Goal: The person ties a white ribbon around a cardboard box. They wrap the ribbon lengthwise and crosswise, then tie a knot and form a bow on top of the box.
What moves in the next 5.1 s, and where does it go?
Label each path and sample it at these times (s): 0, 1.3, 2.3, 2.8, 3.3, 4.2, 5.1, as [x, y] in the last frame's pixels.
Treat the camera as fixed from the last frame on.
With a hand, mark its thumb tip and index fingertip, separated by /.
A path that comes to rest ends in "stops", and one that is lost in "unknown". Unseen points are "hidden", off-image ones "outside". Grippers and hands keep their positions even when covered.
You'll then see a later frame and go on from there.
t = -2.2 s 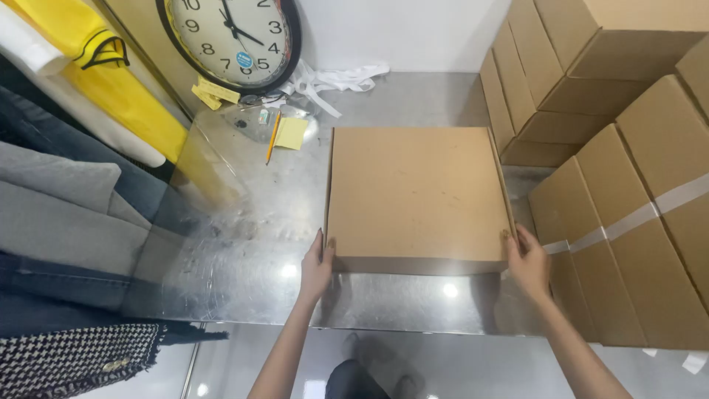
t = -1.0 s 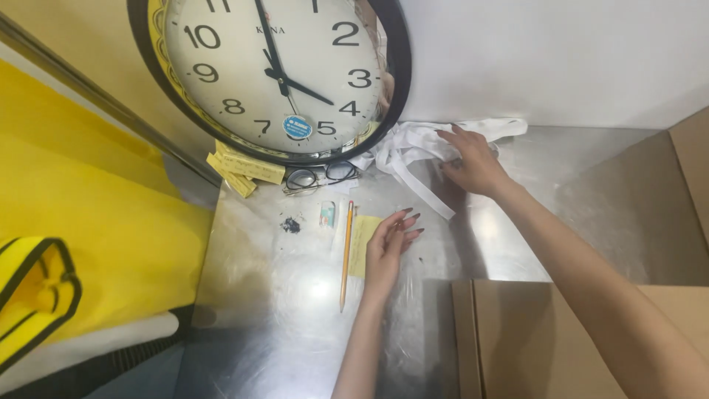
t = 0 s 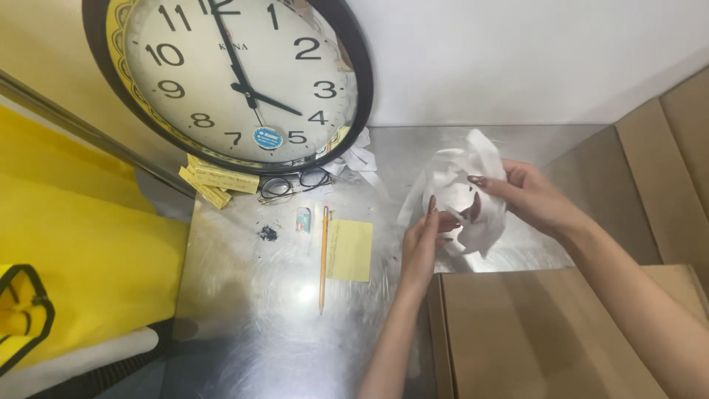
long white ribbon: [460, 194] [482, 198] [466, 207] [490, 213] [517, 200] [484, 218] [478, 214]
left hand: [435, 205]/[456, 215] [328, 144]/[347, 152] [417, 233]/[419, 240] [408, 179]/[423, 181] [454, 189]/[465, 193] [447, 209]/[444, 230] [413, 191]/[424, 180]
right hand: [475, 186]/[464, 184] [530, 160]/[517, 157] [489, 239]/[482, 231] [506, 203]/[492, 200] [452, 213]/[441, 228] [458, 175]/[446, 180] [455, 173]/[447, 174]

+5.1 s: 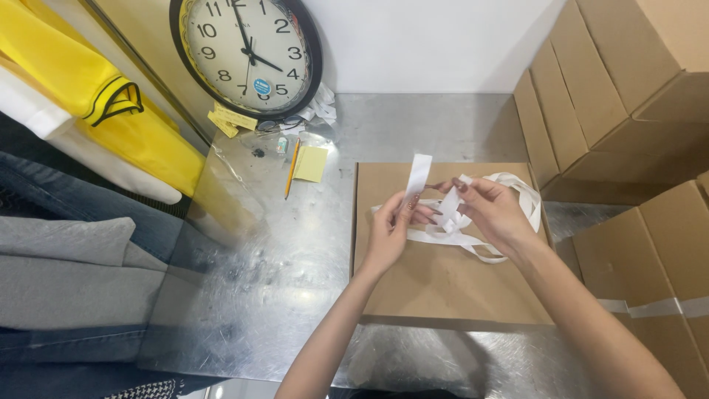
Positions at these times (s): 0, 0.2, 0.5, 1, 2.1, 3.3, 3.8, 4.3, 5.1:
long white ribbon: [456, 216] [456, 217] [453, 219] [461, 219] [440, 223] [446, 225] [455, 238] [450, 227] [428, 202]
left hand: [413, 199]/[424, 188] [424, 207]/[435, 197] [413, 209]/[415, 187] [438, 216]/[442, 213] [290, 178]/[296, 181] [349, 183]/[341, 158] [418, 186]/[425, 159] [363, 185]/[370, 160] [274, 211]/[264, 206]
right hand: [454, 181]/[446, 183] [442, 193]/[440, 188] [435, 204]/[436, 199] [435, 224]/[431, 220] [443, 214]/[463, 244] [438, 185]/[460, 205] [429, 181]/[446, 204] [423, 191]/[445, 209] [449, 161]/[475, 184]

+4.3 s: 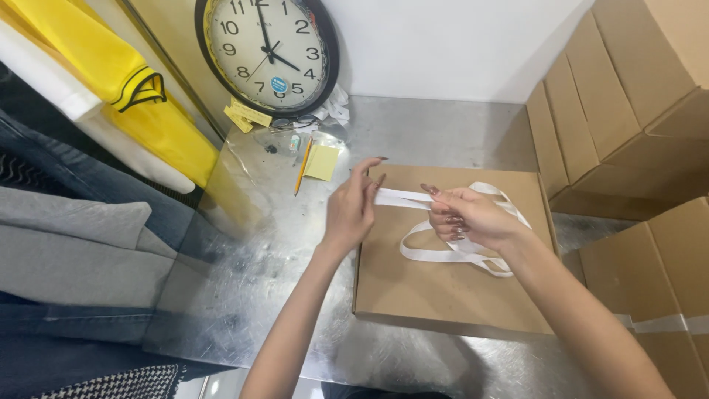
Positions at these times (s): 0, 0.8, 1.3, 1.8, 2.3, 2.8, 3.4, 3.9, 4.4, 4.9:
long white ribbon: [454, 231] [434, 205] [426, 243] [381, 194] [369, 208] [334, 249] [365, 200] [326, 199] [340, 208] [368, 242]
left hand: [371, 185]/[379, 160] [282, 206]/[273, 201] [409, 205]/[418, 175] [317, 192]/[326, 164] [281, 213]/[284, 201] [411, 197]/[422, 172] [338, 187]/[349, 173] [254, 193]/[263, 176] [282, 207]/[291, 193] [341, 234]/[345, 227]
right hand: [430, 193]/[450, 212] [456, 166]/[481, 189] [416, 191]/[435, 205] [431, 185]/[457, 204] [456, 182]/[481, 202] [420, 188]/[434, 211] [419, 194]/[439, 216] [465, 180]/[487, 203] [500, 187]/[514, 207] [520, 235]/[516, 254]

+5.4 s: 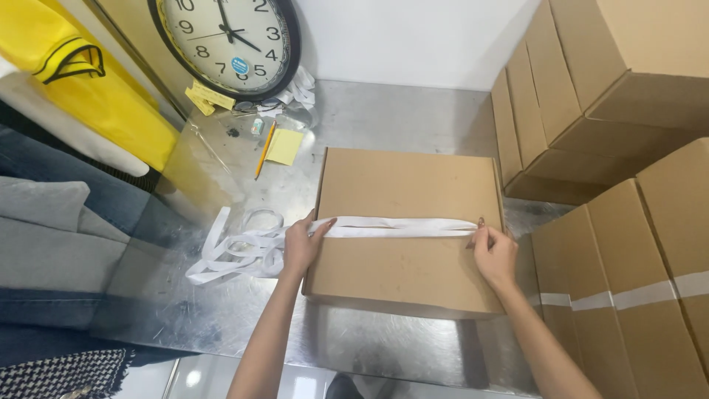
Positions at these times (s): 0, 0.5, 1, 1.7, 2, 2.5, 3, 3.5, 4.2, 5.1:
long white ribbon: [343, 227] [327, 240] [261, 234] [204, 211] [163, 216] [165, 217] [231, 222] [279, 216] [299, 211] [437, 185]
left hand: [334, 221]/[316, 209] [320, 237]/[306, 224] [247, 266]/[236, 219] [185, 236]/[166, 213] [223, 195]/[228, 178] [285, 199]/[288, 206] [242, 179]/[240, 183] [212, 163]/[217, 170] [255, 168]/[258, 176] [396, 201]/[391, 204]
right hand: [481, 227]/[472, 242] [465, 239]/[458, 258] [411, 181]/[400, 201] [310, 175]/[307, 195] [285, 186]/[289, 209] [261, 185]/[268, 209] [380, 183]/[367, 178] [430, 163]/[427, 145] [322, 239]/[339, 218] [646, 196]/[645, 191]

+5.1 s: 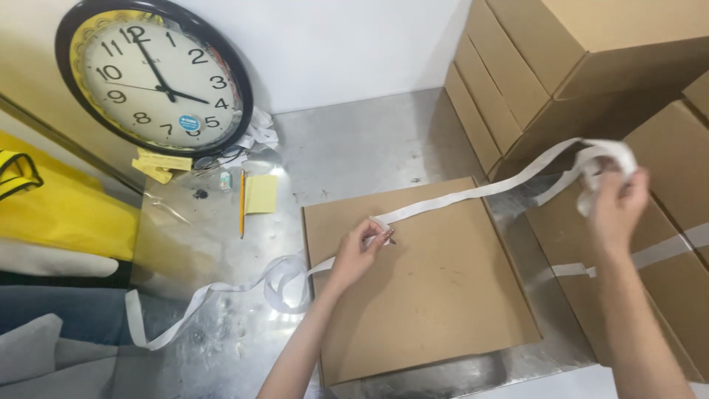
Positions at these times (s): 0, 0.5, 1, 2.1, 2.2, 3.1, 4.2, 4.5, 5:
long white ribbon: [421, 207] [388, 208] [357, 207] [411, 235] [406, 236] [379, 262] [331, 265] [335, 268] [343, 264]
left hand: [386, 234]/[382, 240] [342, 257]/[340, 245] [314, 261]/[313, 260] [386, 248]/[390, 241] [383, 246]/[386, 240] [381, 262]/[373, 243] [253, 315]/[234, 279] [213, 312]/[209, 311] [314, 264]/[316, 251]
right hand: [616, 171]/[613, 166] [494, 215]/[491, 213] [492, 195]/[492, 195] [506, 206]/[489, 175] [532, 193]/[524, 168] [384, 268]/[383, 263] [375, 262]/[380, 261] [374, 263]/[378, 262] [370, 264]/[373, 261]

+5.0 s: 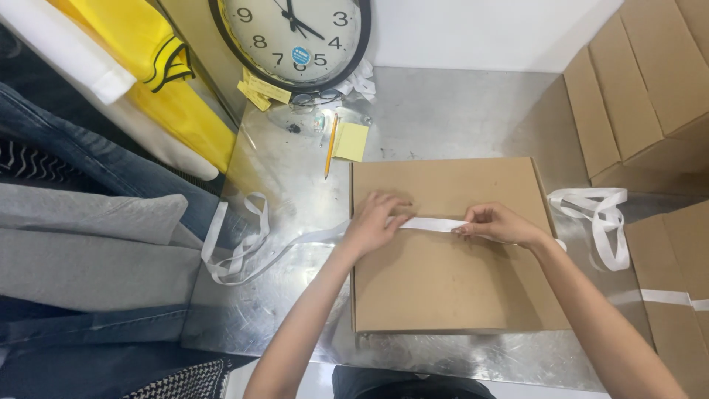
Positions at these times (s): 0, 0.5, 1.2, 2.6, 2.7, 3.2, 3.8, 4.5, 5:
long white ribbon: [430, 224] [435, 229] [446, 227] [451, 230] [449, 231] [446, 233] [448, 232] [453, 222] [457, 206]
flat brown cardboard box: [454, 245] [454, 245] [454, 245] [454, 245] [454, 245] [454, 245] [455, 242] [459, 234] [461, 202]
left hand: [407, 216]/[409, 204] [371, 230]/[367, 236] [354, 228]/[347, 236] [345, 223]/[338, 239] [343, 223]/[344, 236] [344, 224]/[345, 239] [343, 224]/[341, 248] [346, 215]/[357, 227] [337, 188]/[335, 204]
right hand: [455, 231]/[456, 230] [463, 231]/[464, 230] [481, 227]/[481, 229] [551, 225]/[555, 231] [547, 222]/[545, 229] [545, 229]/[543, 236] [544, 230]/[548, 239] [545, 224]/[543, 228] [557, 200]/[563, 203]

